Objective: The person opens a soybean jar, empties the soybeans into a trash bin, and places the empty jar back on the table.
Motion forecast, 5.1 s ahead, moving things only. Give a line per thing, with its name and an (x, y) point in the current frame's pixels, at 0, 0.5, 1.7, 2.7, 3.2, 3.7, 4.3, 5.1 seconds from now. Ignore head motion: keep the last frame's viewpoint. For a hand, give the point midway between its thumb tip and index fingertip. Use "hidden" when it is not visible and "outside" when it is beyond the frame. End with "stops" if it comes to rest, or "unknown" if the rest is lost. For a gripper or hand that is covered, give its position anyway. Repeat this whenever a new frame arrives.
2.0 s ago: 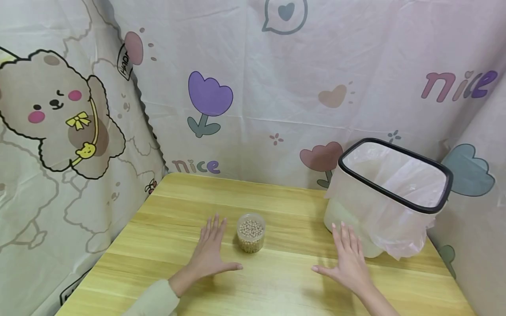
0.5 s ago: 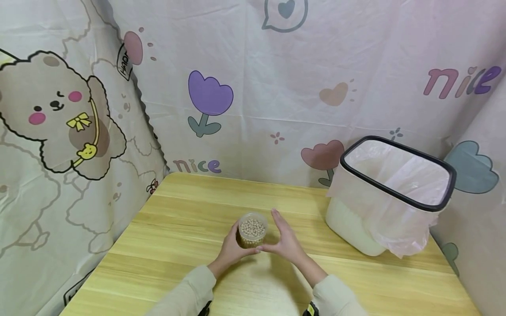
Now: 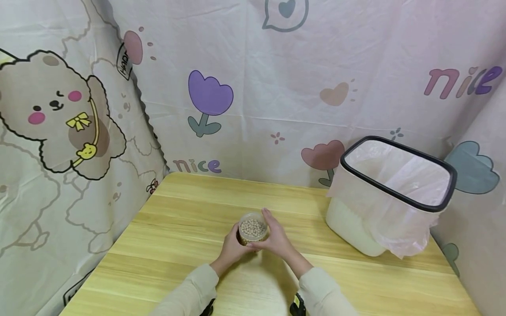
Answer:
clear plastic jar: (252, 233) (254, 235) (265, 240) stops
clear round jar lid: (254, 226) (256, 230) (268, 235) (270, 238) (270, 237) (271, 237) (268, 234) (273, 236)
left hand: (246, 236) (250, 239) (264, 243) (263, 248) (263, 247) stops
right hand: (251, 229) (252, 230) (260, 235) (273, 242) (270, 239) (267, 239) (273, 236) (268, 238)

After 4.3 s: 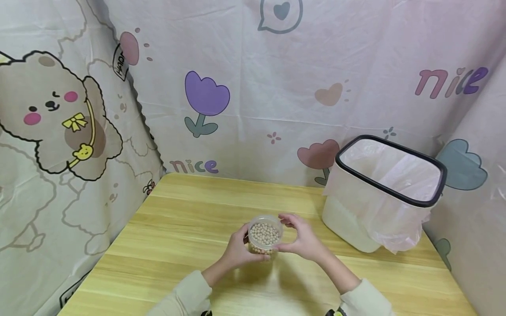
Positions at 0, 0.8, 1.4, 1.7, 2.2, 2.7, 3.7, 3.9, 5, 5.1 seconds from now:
clear plastic jar: (263, 240) (266, 239) (266, 241) (266, 243) (264, 243) (253, 242) (249, 234) (249, 233) (250, 223) (249, 221)
clear round jar lid: (266, 232) (270, 233) (271, 234) (272, 237) (279, 229) (291, 238) (295, 259) (297, 261) stops
left hand: (260, 242) (263, 243) (263, 244) (265, 248) (262, 247) (249, 246) (243, 238) (243, 238) (242, 227) (243, 225)
right hand: (270, 234) (265, 236) (264, 236) (265, 239) (274, 233) (286, 241) (290, 262) (291, 264) (299, 245) (300, 241)

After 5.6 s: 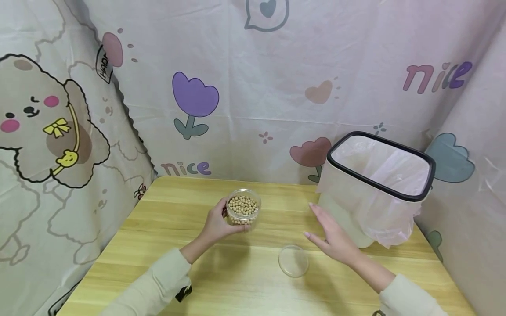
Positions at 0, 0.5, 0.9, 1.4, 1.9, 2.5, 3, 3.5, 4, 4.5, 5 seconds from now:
clear plastic jar: (243, 208) (246, 191) (253, 182) (264, 169) (284, 160) (298, 154) (310, 151) (315, 148) (317, 148) (326, 148) (335, 148)
left hand: (236, 213) (240, 196) (246, 186) (258, 173) (276, 163) (290, 157) (302, 154) (306, 151) (309, 151) (315, 152) (322, 149)
right hand: (304, 221) (333, 194) (362, 174) (397, 168) (399, 165) (396, 168) (393, 169) stops

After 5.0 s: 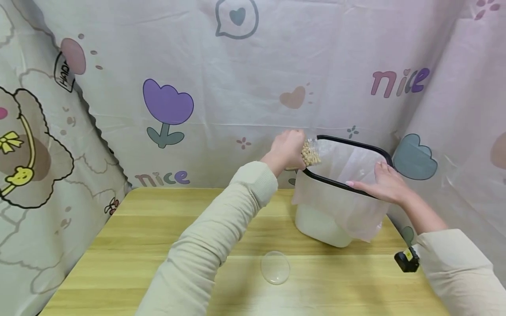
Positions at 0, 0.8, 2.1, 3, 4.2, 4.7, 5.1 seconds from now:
clear plastic jar: (310, 152) (317, 152) (322, 151) (329, 154) (329, 144) (343, 128) (330, 144)
left hand: (298, 153) (303, 147) (317, 135) (328, 141) (339, 140) (335, 113) (334, 138)

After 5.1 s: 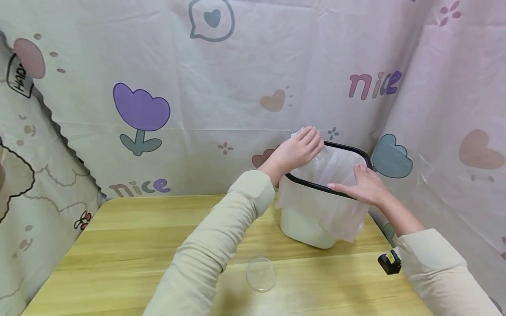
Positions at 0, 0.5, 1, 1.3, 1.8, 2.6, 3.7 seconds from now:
clear plastic jar: (310, 147) (296, 149) (278, 153) (269, 160) (254, 179) (237, 213) (219, 268)
left hand: (314, 141) (285, 145) (271, 153) (261, 164) (248, 182) (232, 219) (214, 277)

